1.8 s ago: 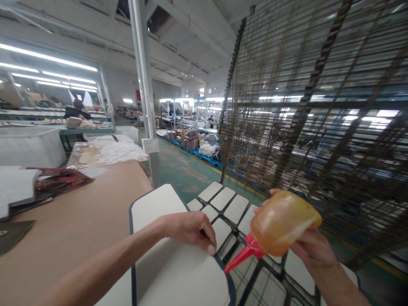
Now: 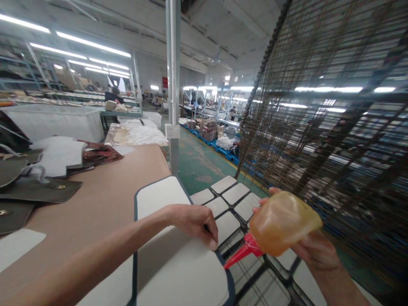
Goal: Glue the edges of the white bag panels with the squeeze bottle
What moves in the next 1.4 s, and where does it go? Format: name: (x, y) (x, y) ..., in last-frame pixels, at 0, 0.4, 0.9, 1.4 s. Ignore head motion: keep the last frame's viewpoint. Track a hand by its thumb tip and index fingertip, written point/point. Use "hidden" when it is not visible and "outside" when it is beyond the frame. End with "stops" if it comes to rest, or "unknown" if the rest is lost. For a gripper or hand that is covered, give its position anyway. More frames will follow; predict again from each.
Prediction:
white bag panel with dark edging: (177, 252) (176, 250) (173, 249) (164, 248)
left hand: (222, 254)/(214, 259) (221, 248)/(213, 254) (216, 244)/(210, 248) (209, 231)/(201, 236)
right hand: (302, 232)/(277, 191) (299, 234)/(279, 193) (302, 232)/(282, 195) (295, 232)/(284, 203)

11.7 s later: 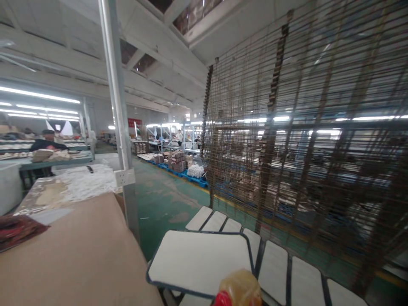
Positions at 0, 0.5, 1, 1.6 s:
squeeze bottle of amber glue with red nozzle: hidden hidden (264, 267) (269, 259)
white bag panel with dark edging: hidden (179, 268) (153, 288) outside

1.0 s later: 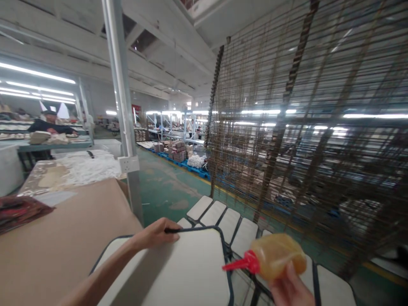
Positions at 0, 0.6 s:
squeeze bottle of amber glue with red nozzle: (275, 258) (283, 252)
white bag panel with dark edging: (166, 272) (158, 293)
left hand: (181, 237)/(178, 242) (178, 248)/(178, 257)
right hand: (286, 259)/(279, 253) (293, 259)/(291, 232)

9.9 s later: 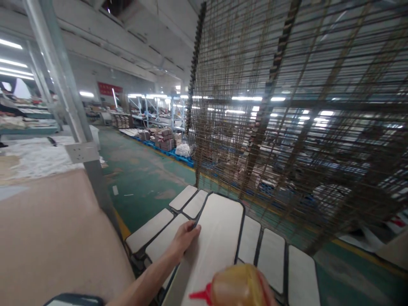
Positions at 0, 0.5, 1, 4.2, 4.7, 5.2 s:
squeeze bottle of amber glue with red nozzle: (236, 288) (245, 293) hidden hidden hidden hidden
white bag panel with dark edging: (210, 252) (203, 257) (205, 268) (197, 278) (197, 278) hidden
white bag panel with dark edging: (73, 302) (73, 302) (73, 302) (73, 302) outside hidden
left hand: (206, 225)/(201, 231) (200, 229)/(195, 234) (202, 235)/(198, 238) (166, 299)/(167, 276) outside outside
right hand: (246, 282)/(256, 262) (255, 290)/(263, 260) unknown

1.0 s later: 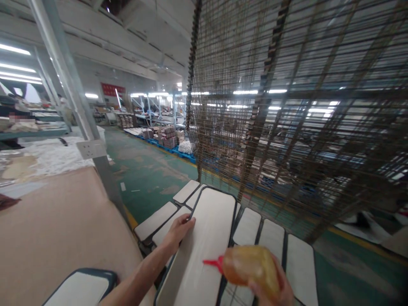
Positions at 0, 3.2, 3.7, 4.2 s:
white bag panel with dark edging: (203, 248) (198, 260) (198, 260) hidden
white bag panel with dark edging: (78, 292) (78, 292) outside outside
left hand: (199, 219)/(196, 223) (169, 276)/(170, 258) outside (81, 277)/(76, 296)

